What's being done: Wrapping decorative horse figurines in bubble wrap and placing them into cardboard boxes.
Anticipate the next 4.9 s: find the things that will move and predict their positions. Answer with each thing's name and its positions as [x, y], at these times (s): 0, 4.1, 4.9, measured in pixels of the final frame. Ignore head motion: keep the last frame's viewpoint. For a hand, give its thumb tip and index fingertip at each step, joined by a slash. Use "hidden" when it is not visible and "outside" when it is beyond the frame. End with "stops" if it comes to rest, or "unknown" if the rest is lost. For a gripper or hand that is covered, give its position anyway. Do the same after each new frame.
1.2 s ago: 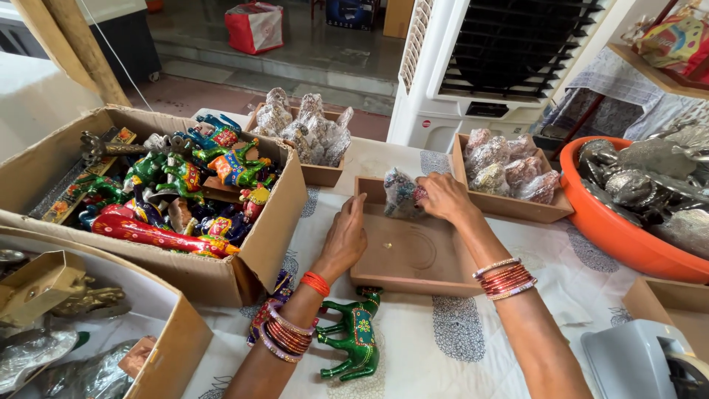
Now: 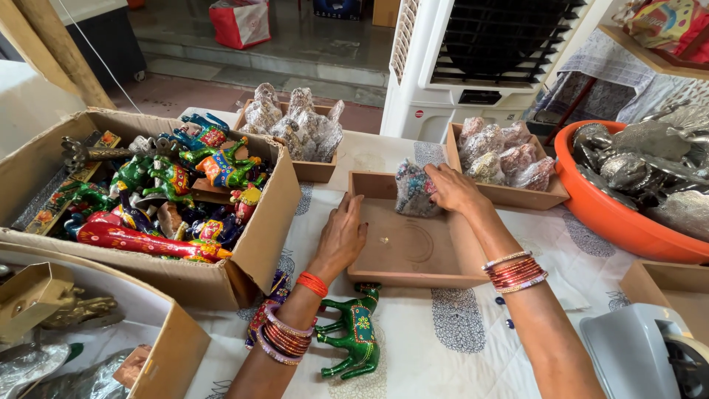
bubble-wrapped figurine: [415, 191] [424, 157] [424, 157]
shallow brown cardboard tray: [412, 235] [405, 189] [405, 189]
small blue figurine with green and red saddle: hidden [549, 316] [533, 317]
right hand: [433, 202]/[430, 174] [427, 259]/[413, 231] [530, 335]/[552, 294]

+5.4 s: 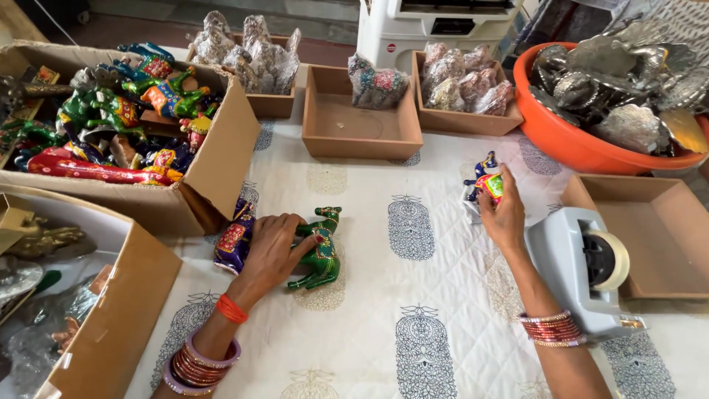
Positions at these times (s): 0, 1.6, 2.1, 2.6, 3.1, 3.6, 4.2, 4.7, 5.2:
green painted figurine: [320, 250] [330, 249] hidden hidden hidden hidden hidden hidden [361, 221]
small blue figurine with green and red saddle: [489, 184] [448, 206] stops
left hand: [316, 238]/[303, 227] [334, 231]/[342, 204] unknown
right hand: [483, 192]/[506, 165] outside outside outside outside outside outside outside outside

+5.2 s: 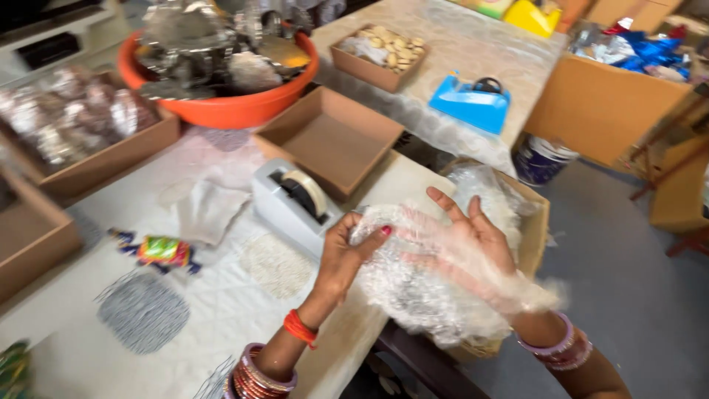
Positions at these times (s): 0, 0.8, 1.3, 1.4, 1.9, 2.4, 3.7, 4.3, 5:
small blue figurine with green and red saddle: [162, 250] [162, 250] [162, 250] [162, 250] [162, 250] [162, 250] [172, 308] [142, 316] [142, 316]
bubble wrap sheet: [443, 277] [287, 295] [256, 333] [247, 325] [187, 361] [152, 384] outside outside outside
left hand: [386, 232]/[378, 231] [279, 254]/[256, 250] [199, 304]/[189, 288] [176, 314]/[171, 298] [62, 341]/[73, 347] outside [70, 381]/[89, 382] outside/[105, 364] [90, 366]/[87, 341]
right hand: [471, 198]/[422, 196] [311, 309]/[302, 265] [294, 258]/[278, 252] [288, 244]/[273, 239] [222, 278]/[213, 281] [190, 312]/[187, 289] [172, 340]/[137, 290] [173, 345]/[160, 317] [183, 342]/[169, 350]

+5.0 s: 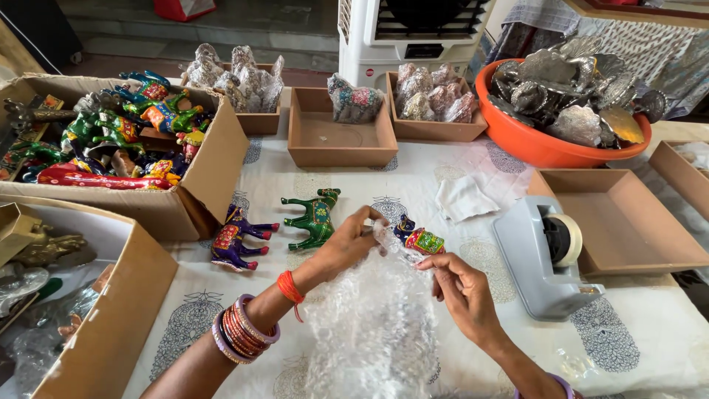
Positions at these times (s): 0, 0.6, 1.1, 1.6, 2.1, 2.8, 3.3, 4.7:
bubble wrap sheet: [371, 321] [404, 328] [413, 317] [412, 311] [394, 300] [399, 302] [405, 304] [433, 343]
left hand: [380, 238]/[386, 225] [407, 280]/[399, 271] [417, 264]/[407, 247] [412, 255]/[416, 260] [382, 233]/[384, 235] [398, 245]/[392, 243] [393, 251]/[391, 240] [457, 297]/[447, 261]
right hand: [435, 269]/[424, 266] [427, 280]/[431, 259] [432, 263]/[433, 252] [443, 250]/[441, 244] [419, 247]/[418, 240] [408, 253]/[415, 245] [419, 252]/[416, 248] [478, 279]/[472, 273]

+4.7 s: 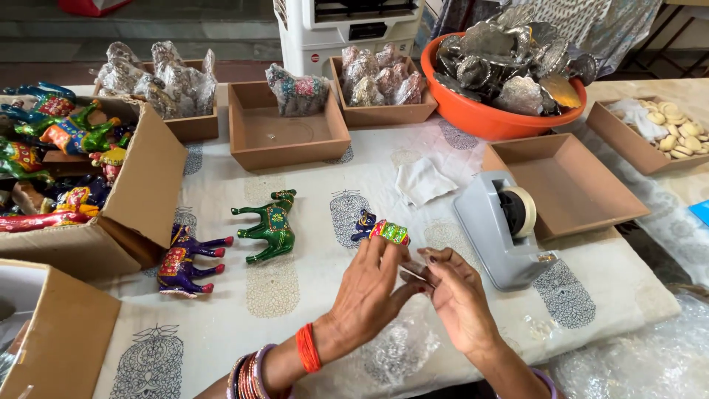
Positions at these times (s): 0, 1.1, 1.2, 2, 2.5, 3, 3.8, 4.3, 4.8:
bubble wrap sheet: [401, 338] [380, 347] [381, 348] [375, 339] [365, 325] [389, 337] [386, 348] [387, 330] [388, 325]
left hand: [418, 288]/[403, 254] [411, 280]/[408, 281] [413, 283]/[410, 283] [385, 254]/[396, 256] [360, 251]/[366, 247] [381, 278]/[396, 282] [380, 306]/[399, 262] [360, 303]/[377, 255] [373, 279]/[364, 255]
right hand: [438, 264]/[431, 259] [435, 285]/[426, 269] [435, 285]/[427, 273] [436, 289]/[436, 287] [580, 329]/[574, 323] [544, 329]/[550, 311] [423, 308]/[420, 268] [433, 290]/[435, 252] [436, 267]/[434, 244]

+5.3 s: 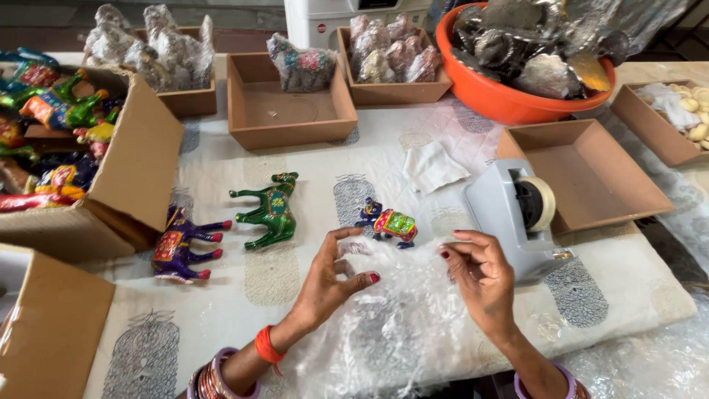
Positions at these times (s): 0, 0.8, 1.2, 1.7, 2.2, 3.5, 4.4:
bubble wrap sheet: [397, 316] [386, 343] [374, 341] [388, 338] [381, 333] [382, 336] [363, 339]
left hand: [377, 278]/[361, 234] [366, 283]/[368, 276] [360, 288]/[360, 271] [360, 281]/[363, 281] [354, 258]/[354, 257] [371, 271]/[376, 270] [348, 260]/[353, 268]
right hand: [446, 256]/[457, 234] [440, 253]/[432, 231] [383, 286]/[378, 247] [387, 291]/[385, 273] [382, 289]/[383, 275] [389, 278]/[386, 268] [431, 283]/[433, 276]

